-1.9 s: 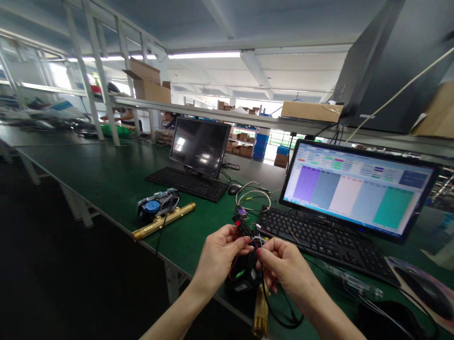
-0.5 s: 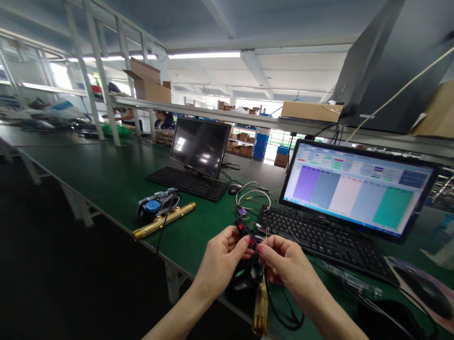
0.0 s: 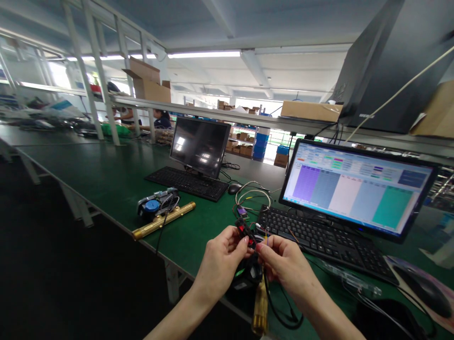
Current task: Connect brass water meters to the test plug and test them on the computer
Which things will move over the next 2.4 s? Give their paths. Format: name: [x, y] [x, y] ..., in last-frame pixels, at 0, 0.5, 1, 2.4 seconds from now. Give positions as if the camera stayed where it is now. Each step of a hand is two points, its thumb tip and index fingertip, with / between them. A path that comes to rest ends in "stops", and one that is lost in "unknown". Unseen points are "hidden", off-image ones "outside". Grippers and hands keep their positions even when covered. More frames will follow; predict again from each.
dark water meter cable with thin colored wires: [274, 309] [272, 309] [279, 313] [280, 316]
right hand: [253, 242]/[261, 256] [260, 245]/[258, 255] [258, 246]/[257, 264] [256, 251]/[263, 267]

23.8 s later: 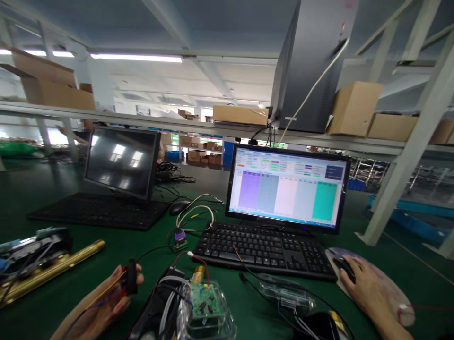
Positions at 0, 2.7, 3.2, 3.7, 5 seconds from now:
black computer mouse with mouse pad pairing: [347, 269] [351, 283] stops
right hand: [345, 270]/[346, 258] [354, 270]/[364, 248] [300, 210]/[301, 199] [148, 277]/[146, 277] [106, 309]/[123, 310]

